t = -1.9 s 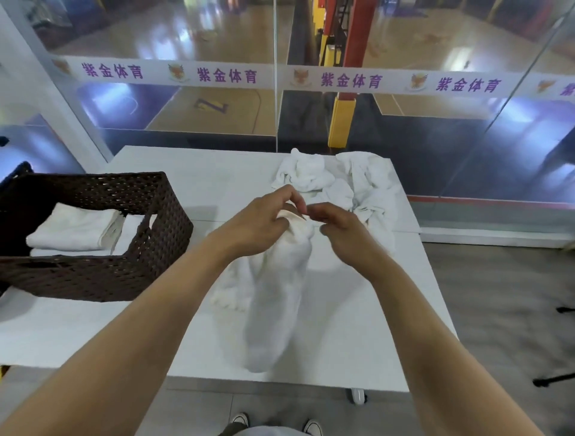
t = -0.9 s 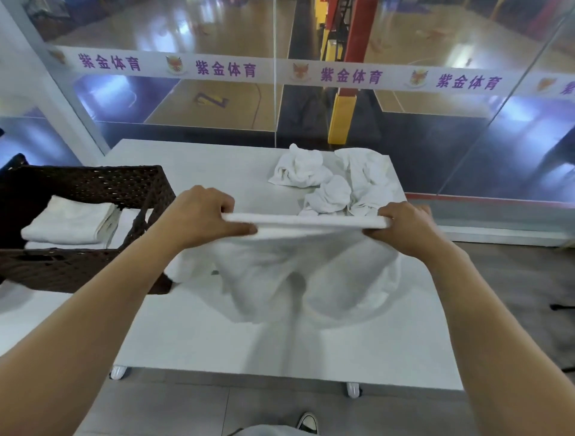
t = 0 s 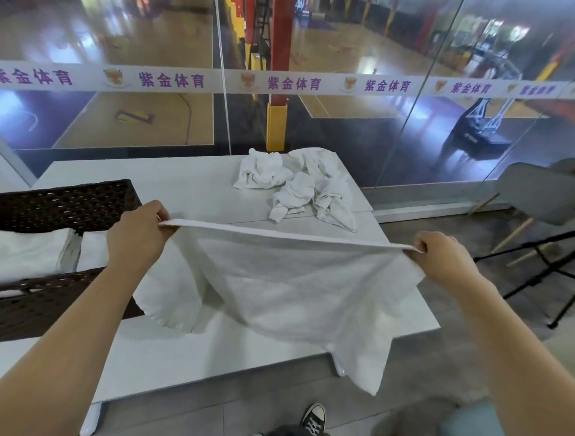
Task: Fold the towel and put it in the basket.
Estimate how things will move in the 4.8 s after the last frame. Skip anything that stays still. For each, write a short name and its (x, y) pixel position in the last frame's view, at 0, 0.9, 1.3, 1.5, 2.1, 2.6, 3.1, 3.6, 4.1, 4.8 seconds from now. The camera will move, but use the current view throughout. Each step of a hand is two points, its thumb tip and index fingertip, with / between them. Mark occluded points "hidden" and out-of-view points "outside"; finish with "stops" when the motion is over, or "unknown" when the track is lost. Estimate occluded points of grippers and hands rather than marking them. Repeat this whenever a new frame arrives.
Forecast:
off-white towel with grey tag: (287, 283) (319, 248) (312, 261) (308, 264) (297, 263) (292, 265) (296, 272) (298, 272) (306, 271) (313, 271)
left hand: (177, 223)/(167, 225) (157, 225)/(154, 229) (214, 229)/(211, 226) (229, 259)/(224, 246) (238, 277)/(225, 265) (237, 276)/(225, 266) (239, 284)/(227, 269) (241, 284)/(227, 273) (374, 306)/(367, 292) (420, 335)/(418, 316)
right hand: (411, 249)/(425, 256) (512, 188)/(498, 198) (390, 211)/(393, 204) (365, 238)/(370, 224) (370, 254)/(375, 248) (390, 293)/(397, 281) (355, 274)/(365, 260) (356, 274)/(367, 261) (375, 269)/(368, 261) (375, 241)/(377, 231)

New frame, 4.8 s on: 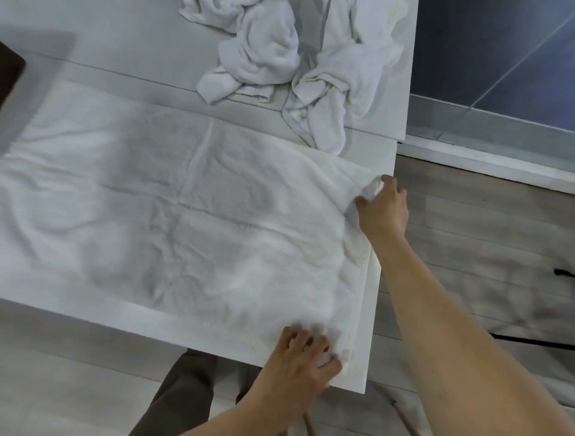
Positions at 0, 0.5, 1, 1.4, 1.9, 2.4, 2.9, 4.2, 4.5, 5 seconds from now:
off-white towel with grey tag: (184, 211) (177, 215) (163, 211) (100, 198) outside (22, 179) (71, 187) (35, 203) outside outside
left hand: (319, 387)/(335, 361) (311, 391)/(320, 376) (235, 328)/(221, 337) (55, 279)/(67, 273) outside outside outside outside outside outside
right hand: (361, 199)/(380, 183) (366, 207)/(372, 204) (350, 150)/(348, 137) (246, 59)/(262, 22) outside (3, 12)/(15, 19) (15, 68)/(26, 67) (96, 306)/(106, 288) (88, 319)/(85, 310) (103, 283)/(94, 280)

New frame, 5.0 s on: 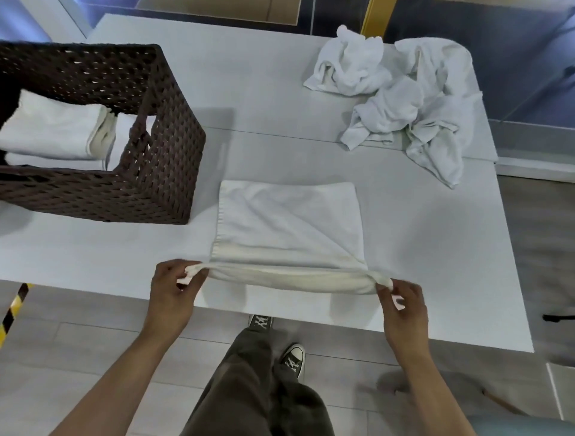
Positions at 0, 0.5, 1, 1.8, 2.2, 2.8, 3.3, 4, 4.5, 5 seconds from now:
off-white towel with grey tag: (289, 241) (288, 217) (290, 212) (297, 220) (303, 227) (310, 235) (316, 243) (309, 229) (306, 224) (300, 217)
left hand: (204, 269)/(206, 262) (217, 190)/(216, 200) (229, 173)/(223, 179) (277, 228)/(282, 205) (278, 234)/(289, 220) (292, 299)/(303, 267) (298, 276)/(307, 263) (279, 217)/(284, 217) (271, 205)/(281, 213) (286, 208)/(283, 198)
right hand: (382, 282)/(379, 280) (371, 205)/(368, 213) (362, 190)/(362, 199) (340, 220)/(349, 200) (345, 258)/(359, 242) (352, 261)/(360, 245) (357, 278)/(362, 249) (332, 233)/(334, 222) (338, 205)/(332, 205) (330, 201)/(330, 213)

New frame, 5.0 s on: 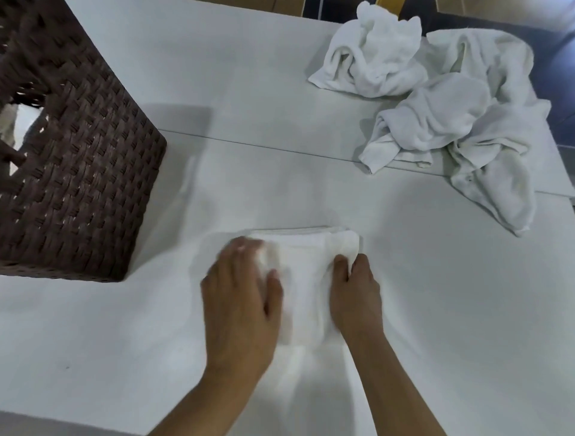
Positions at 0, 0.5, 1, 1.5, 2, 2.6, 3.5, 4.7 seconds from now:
off-white towel with grey tag: (298, 283) (295, 266) (301, 269) (310, 343) (300, 435) hidden outside outside
left hand: (276, 274)/(273, 254) (290, 274)/(289, 236) (283, 245)/(284, 232) (260, 333)/(251, 312) (244, 400)/(223, 381) outside outside outside/(0, 128)
right hand: (346, 255)/(346, 275) (316, 273)/(323, 246) (319, 279)/(324, 246) (337, 358)/(372, 330) (346, 407)/(370, 362) (217, 297)/(286, 197) outside (29, 164)/(63, 113)

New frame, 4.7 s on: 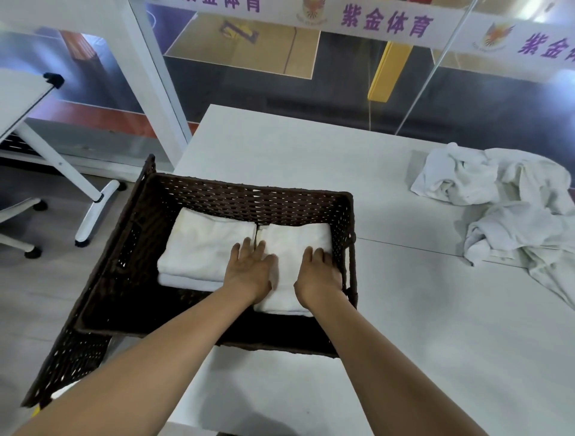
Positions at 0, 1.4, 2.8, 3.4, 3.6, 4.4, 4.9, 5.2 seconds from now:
white towel with blue tag: (512, 229) (512, 229) (512, 229) (506, 234) (506, 245) (517, 355) (549, 356) (505, 376)
left hand: (267, 279)/(272, 252) (514, 380)/(509, 359) (505, 255)/(515, 226) (494, 265)/(504, 242) (497, 269)/(498, 254) (503, 319)/(514, 317) (497, 346)/(523, 327) (456, 406)/(451, 375)
right hand: (304, 280)/(314, 245) (546, 392)/(554, 357) (549, 260)/(554, 239) (534, 257)/(534, 237) (539, 277)/(532, 258) (565, 363)/(566, 350) outside (553, 435)/(530, 404)

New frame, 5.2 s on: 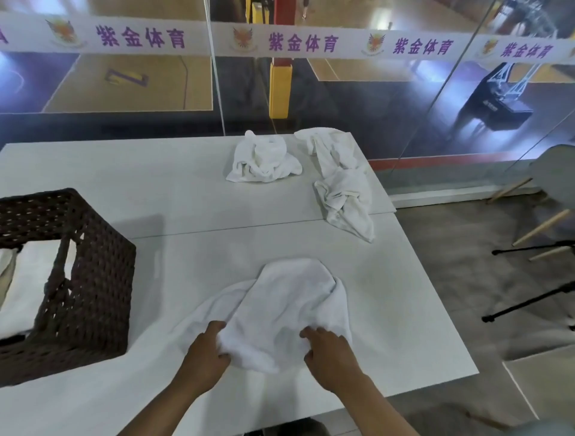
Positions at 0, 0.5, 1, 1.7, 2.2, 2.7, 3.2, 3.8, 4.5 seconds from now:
white towel with blue tag: (280, 313) (278, 321) (274, 312) (264, 302) (266, 311) (274, 306) (267, 299) (260, 304) (277, 305)
left hand: (227, 357)/(228, 330) (239, 351)/(248, 356) (244, 328)/(234, 299) (214, 282)/(196, 274) (254, 266)/(253, 245) (242, 231)/(228, 218) (232, 231)/(224, 217) (225, 303)/(215, 279) (348, 433)/(337, 385)
right hand: (311, 347)/(300, 329) (287, 268)/(264, 250) (305, 260)/(294, 253) (338, 354)/(332, 336) (311, 281)/(314, 264) (331, 305)/(356, 284) (320, 300)/(337, 277) (316, 323)/(334, 298) (369, 307)/(373, 286)

